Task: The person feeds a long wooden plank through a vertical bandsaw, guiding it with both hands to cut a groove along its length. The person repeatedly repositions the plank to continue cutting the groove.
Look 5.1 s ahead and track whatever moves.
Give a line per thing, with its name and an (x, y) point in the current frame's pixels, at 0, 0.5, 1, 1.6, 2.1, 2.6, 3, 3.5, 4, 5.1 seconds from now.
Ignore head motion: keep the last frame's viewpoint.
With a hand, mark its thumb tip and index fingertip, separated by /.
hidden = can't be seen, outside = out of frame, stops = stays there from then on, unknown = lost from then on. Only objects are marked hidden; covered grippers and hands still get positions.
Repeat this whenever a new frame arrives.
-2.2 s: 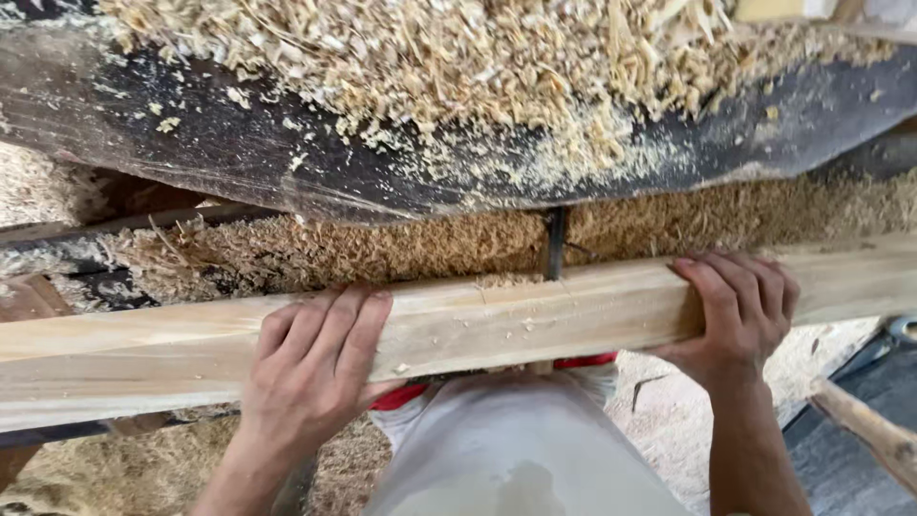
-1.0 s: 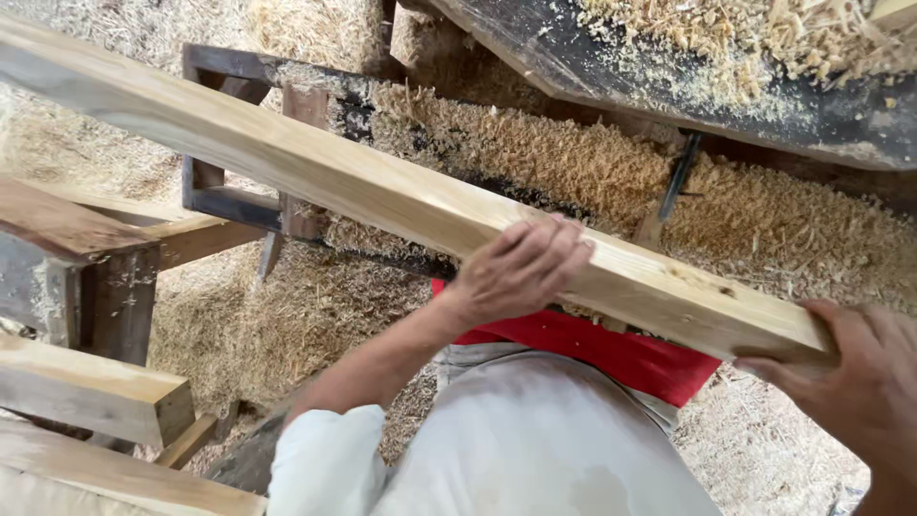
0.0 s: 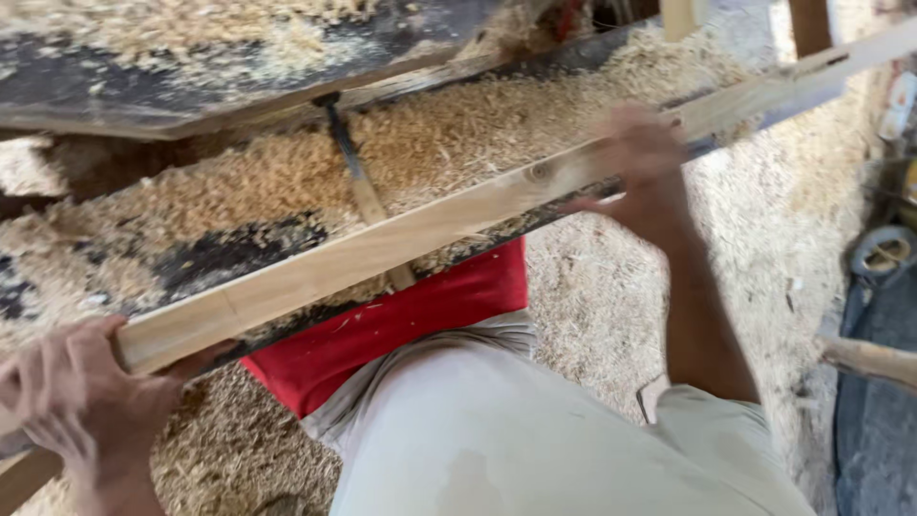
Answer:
long pale wooden plank: (451, 218) (394, 259) (379, 234) (350, 240) (342, 248) (354, 229) (359, 220) (353, 224) (352, 240) (355, 226)
left hand: (214, 351)/(117, 348) (382, 310)/(298, 305) (371, 282)/(290, 231) (333, 271)/(275, 244) (320, 263)/(265, 232) (325, 258)/(273, 235) (332, 259)/(276, 233) (326, 258)/(264, 227) (320, 281)/(251, 255) (309, 270)/(251, 255)
right hand: (555, 204)/(584, 117) (438, 276)/(433, 204) (463, 234)/(450, 163) (462, 223)/(481, 149) (474, 217)/(494, 153) (463, 204)/(481, 141) (457, 193)/(478, 128) (468, 197)/(484, 128) (464, 201)/(484, 139) (474, 193)/(491, 125)

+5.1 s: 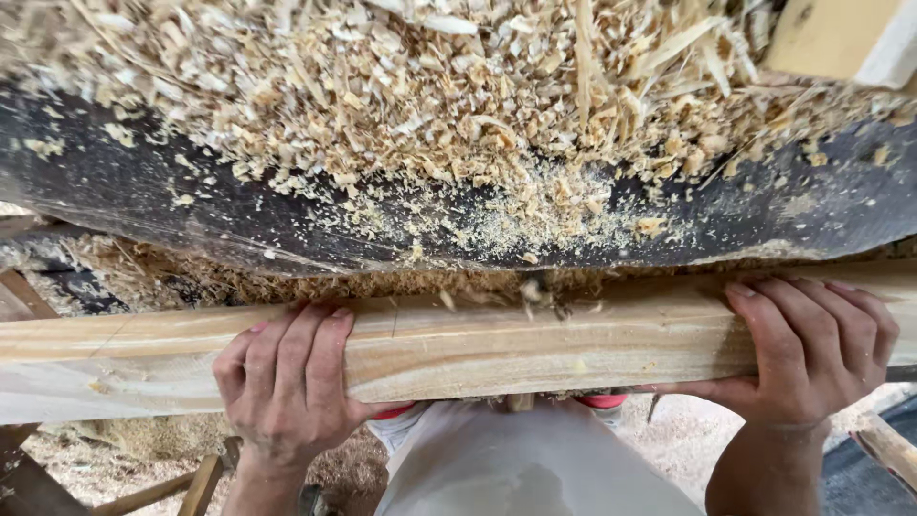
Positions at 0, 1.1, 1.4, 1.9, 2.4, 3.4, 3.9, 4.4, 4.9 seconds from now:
long pale wooden plank: (487, 347) (479, 356) (478, 348) (481, 374) (478, 351) (477, 379) (480, 360) (475, 343) (478, 367)
left hand: (408, 391)/(339, 319) (418, 397)/(346, 325) (412, 395)/(342, 329) (443, 404)/(363, 328) (423, 399)/(354, 331) (455, 441)/(377, 364) (437, 410)/(369, 339) (438, 398)/(363, 319) (443, 417)/(368, 339)
right hand: (660, 382)/(742, 297) (661, 380)/(746, 305) (665, 373)/(756, 308) (657, 384)/(744, 318) (667, 375)/(752, 309) (665, 405)/(756, 343) (680, 378)/(771, 311) (677, 375)/(778, 305) (686, 387)/(781, 321)

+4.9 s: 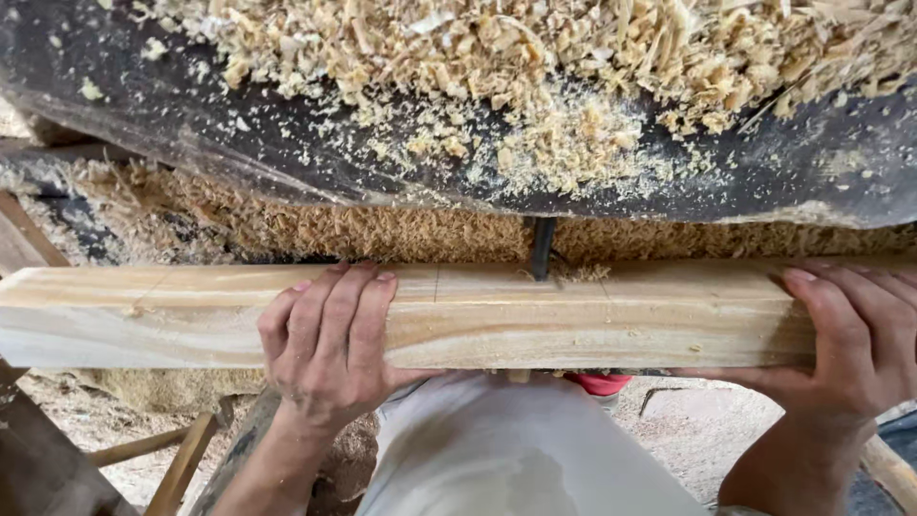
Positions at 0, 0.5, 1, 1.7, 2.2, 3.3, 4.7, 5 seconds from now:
long pale wooden plank: (487, 317) (491, 316) (481, 351) (484, 327) (484, 318) (483, 309) (473, 329) (492, 348)
left hand: (450, 360)/(379, 280) (457, 338)/(384, 260) (454, 384)/(394, 298) (452, 374)/(391, 290) (465, 388)/(395, 308) (466, 348)/(400, 257) (467, 371)/(406, 283) (495, 391)/(424, 287)
right hand: (695, 351)/(798, 280) (692, 335)/(812, 267) (693, 370)/(795, 305) (702, 357)/(815, 285) (699, 361)/(808, 300) (721, 340)/(828, 259) (636, 369)/(718, 297) (633, 378)/(717, 299)

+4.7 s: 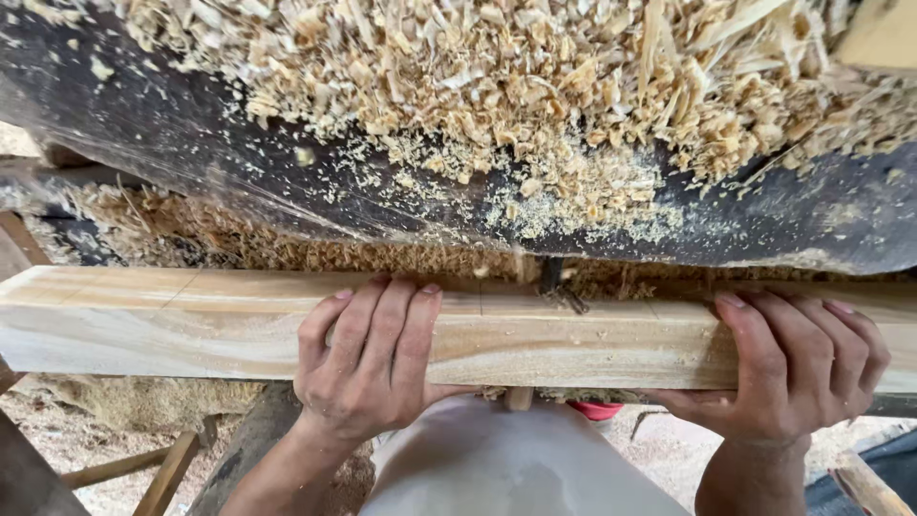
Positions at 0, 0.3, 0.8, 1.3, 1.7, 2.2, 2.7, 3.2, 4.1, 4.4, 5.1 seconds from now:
long pale wooden plank: (487, 335) (509, 356) (493, 350) (493, 334) (514, 347) (504, 345) (507, 321) (512, 398) (496, 333) (492, 339) (502, 342)
left hand: (483, 379)/(422, 287) (515, 399)/(444, 292) (488, 404)/(429, 310) (487, 384)/(430, 296) (526, 399)/(453, 291) (488, 378)/(445, 302) (495, 362)/(450, 282) (520, 426)/(460, 324) (484, 352)/(457, 292) (498, 390)/(458, 302) (511, 386)/(462, 300)
right hand: (650, 380)/(732, 310) (649, 390)/(734, 312) (651, 386)/(731, 328) (658, 381)/(743, 321) (653, 384)/(741, 311) (670, 369)/(750, 312) (675, 367)/(759, 302) (670, 411)/(744, 333) (677, 379)/(763, 316) (671, 400)/(764, 331) (685, 384)/(773, 330)

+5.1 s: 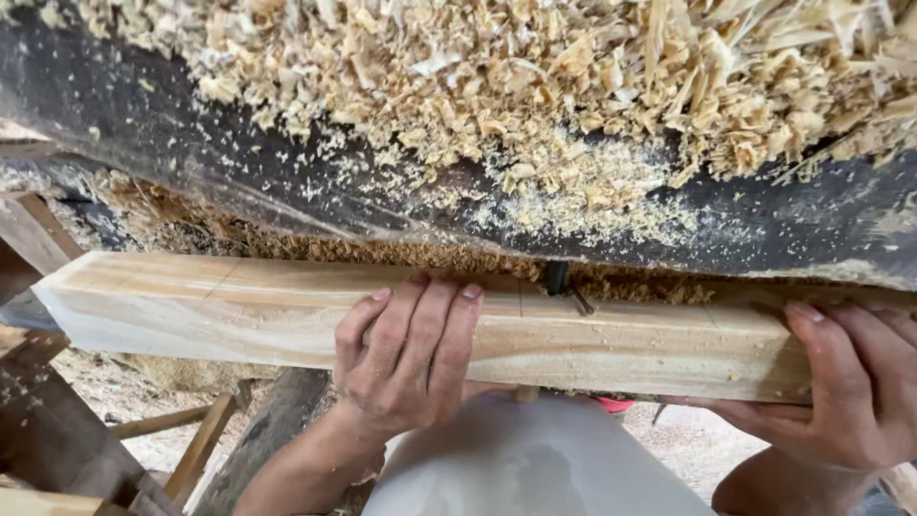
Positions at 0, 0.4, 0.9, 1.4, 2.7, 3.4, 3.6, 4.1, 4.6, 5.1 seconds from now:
long pale wooden plank: (509, 333) (522, 385) (492, 354) (497, 357) (495, 355) (495, 347) (504, 334) (494, 391) (511, 378) (510, 374)
left hand: (514, 379)/(466, 288) (515, 425)/(458, 322) (456, 410)/(398, 310) (468, 403)/(398, 313) (468, 418)/(414, 318) (472, 385)/(415, 288) (490, 414)/(412, 287) (478, 452)/(407, 341) (477, 424)/(419, 336) (480, 424)/(417, 337)
right hand: (704, 383)/(807, 331) (692, 402)/(798, 344) (701, 398)/(798, 342) (719, 393)/(818, 339) (722, 389)/(841, 346) (740, 383)/(862, 337) (712, 370)/(842, 313) (650, 423)/(739, 346) (650, 415)/(744, 352) (657, 419)/(743, 346)

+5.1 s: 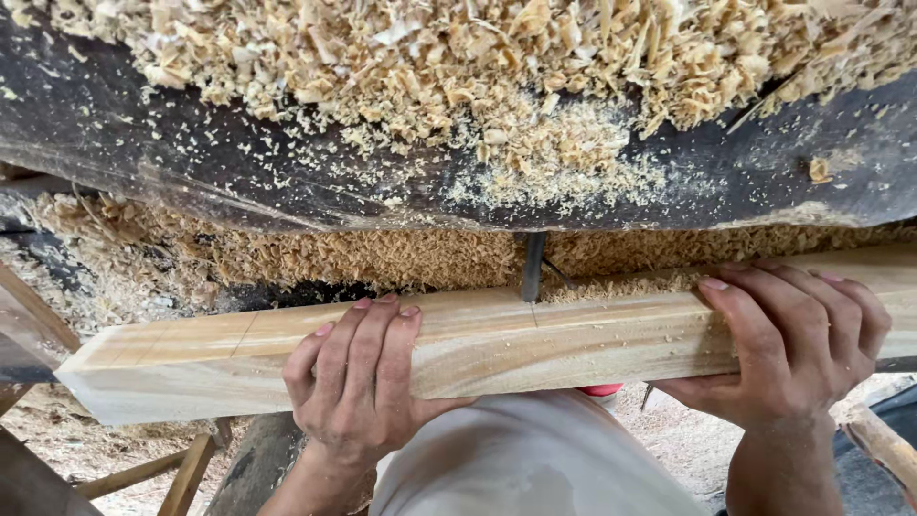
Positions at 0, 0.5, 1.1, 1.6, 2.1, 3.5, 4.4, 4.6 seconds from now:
long pale wooden plank: (502, 341) (495, 343) (486, 312) (466, 324) (472, 319) (527, 339) (540, 351) (527, 334)
left hand: (478, 389)/(408, 314) (478, 389)/(407, 313) (501, 404)/(424, 292) (466, 417)/(383, 321) (449, 406)/(372, 309) (444, 413)/(355, 335) (473, 403)/(390, 318) (477, 396)/(406, 298)
right hand: (644, 368)/(713, 289) (644, 367)/(711, 286) (635, 358)/(689, 286) (655, 301)/(710, 216) (648, 329)/(678, 247) (600, 373)/(673, 311) (630, 381)/(718, 311) (627, 369)/(720, 297)

